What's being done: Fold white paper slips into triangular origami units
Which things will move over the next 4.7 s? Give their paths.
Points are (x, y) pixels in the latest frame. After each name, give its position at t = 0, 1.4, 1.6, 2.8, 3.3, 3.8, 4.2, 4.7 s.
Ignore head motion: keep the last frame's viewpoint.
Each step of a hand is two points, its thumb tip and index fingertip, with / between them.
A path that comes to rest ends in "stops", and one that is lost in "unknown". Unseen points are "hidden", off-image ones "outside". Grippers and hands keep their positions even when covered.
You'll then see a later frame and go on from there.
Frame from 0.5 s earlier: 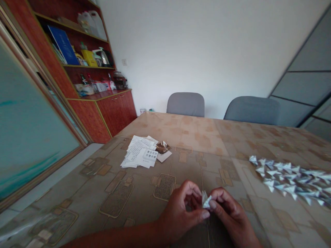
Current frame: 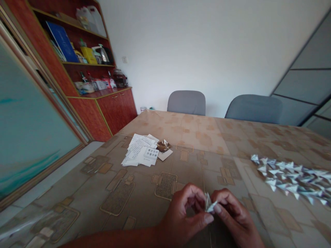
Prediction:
folded white origami unit: (210, 205) (205, 204) (205, 200) (207, 198) stops
left hand: (214, 219)/(206, 208) (210, 204)/(204, 209) (209, 201)/(204, 207) (202, 200)/(208, 203) (202, 202)/(209, 207) (202, 204)/(210, 209) (202, 202)/(209, 208) (204, 204)/(210, 209)
right hand: (216, 204)/(214, 210) (211, 207)/(209, 212) (214, 202)/(211, 209) (208, 201)/(205, 208) (205, 205)/(206, 210) (204, 205)/(208, 213) (207, 202)/(208, 213) (207, 201)/(206, 210)

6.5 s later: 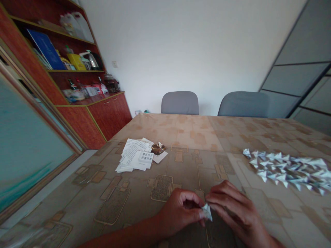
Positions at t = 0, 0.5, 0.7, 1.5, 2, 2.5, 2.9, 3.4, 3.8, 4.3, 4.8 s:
folded white origami unit: (207, 211) (208, 216) (206, 211) (205, 208) (205, 208) (205, 206) (204, 205) (203, 203) (206, 210) (205, 208) (203, 207)
left hand: (211, 217)/(207, 216) (211, 220)/(207, 218) (209, 215)/(204, 216) (206, 211)/(202, 212) (207, 211)/(201, 212) (207, 209)/(201, 209) (207, 207)/(200, 208) (207, 206)/(200, 206) (208, 212)/(203, 211) stops
right hand: (213, 206)/(205, 204) (211, 212)/(208, 215) (213, 206)/(209, 214) (211, 214)/(204, 210) (212, 213)/(204, 211) (206, 207)/(208, 210) (207, 207)/(207, 210) (211, 205)/(202, 206) (210, 208)/(205, 211) (209, 209)/(207, 217) (209, 213)/(206, 215)

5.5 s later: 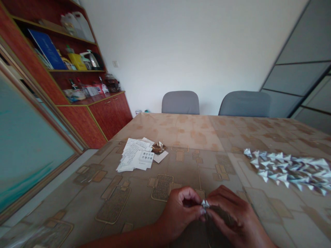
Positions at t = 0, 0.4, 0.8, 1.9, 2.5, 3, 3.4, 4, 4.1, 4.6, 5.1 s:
left hand: (207, 211)/(199, 210) (207, 210)/(199, 208) (208, 210)/(200, 210) (210, 210)/(198, 204) (202, 207)/(201, 211) (199, 206)/(201, 208) (198, 204)/(200, 207) (201, 209)/(202, 211) (201, 210)/(203, 210) (198, 205)/(201, 208) (196, 209)/(202, 206)
right hand: (209, 210)/(208, 215) (210, 208)/(208, 215) (210, 210)/(209, 219) (210, 208)/(209, 208) (211, 209)/(208, 210) (210, 210)/(205, 204) (215, 208)/(209, 207) (210, 206)/(210, 211) (208, 206)/(209, 210) (212, 205)/(211, 206) (216, 200)/(216, 206)

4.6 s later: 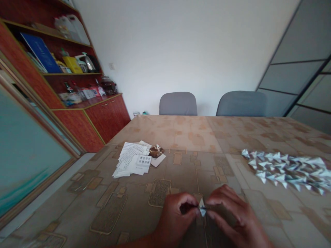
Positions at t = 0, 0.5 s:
folded white origami unit: (202, 208) (209, 207)
right hand: (210, 210)/(210, 211) (215, 204)/(214, 211)

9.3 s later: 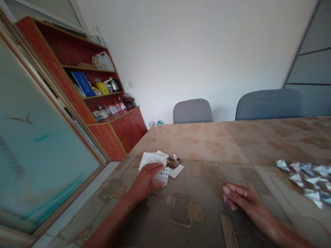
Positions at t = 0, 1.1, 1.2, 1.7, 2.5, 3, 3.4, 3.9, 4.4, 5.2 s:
white paper slip with small printed pictures: (161, 176) (157, 175) (158, 175) (154, 175) (185, 185) (227, 235) (235, 222) (231, 219) (231, 216) (231, 214)
left hand: (163, 183)/(165, 168) (162, 179)/(165, 175) (163, 181)/(164, 174) (159, 175)/(163, 175) (176, 179)/(176, 185) outside/(219, 245) (233, 233)/(229, 234) outside outside outside
right hand: (222, 187)/(230, 204) (196, 182)/(206, 196) (197, 183)/(206, 196) (197, 185)/(207, 198) (199, 181)/(195, 171) (237, 243)/outside (245, 237)/(249, 242) (239, 219)/(244, 228) (239, 216)/(241, 223) (236, 211)/(241, 215)

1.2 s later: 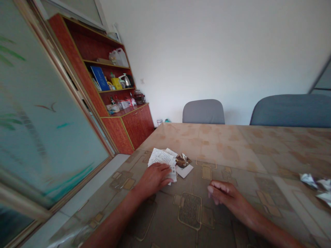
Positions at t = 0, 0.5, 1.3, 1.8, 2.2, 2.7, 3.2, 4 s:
white paper slip with small printed pictures: (168, 173) (164, 172) (198, 187) (242, 246) (251, 234) (246, 229) (245, 226) (245, 225)
left hand: (171, 179)/(172, 172) (168, 172)/(172, 173) (187, 179)/(186, 185) outside (247, 244)/(241, 245) outside outside outside
right hand: (209, 186)/(217, 201) (209, 188)/(218, 203) (212, 184)/(208, 174) outside outside (253, 231)/(258, 241) (253, 227)/(255, 235) (249, 221)/(255, 227)

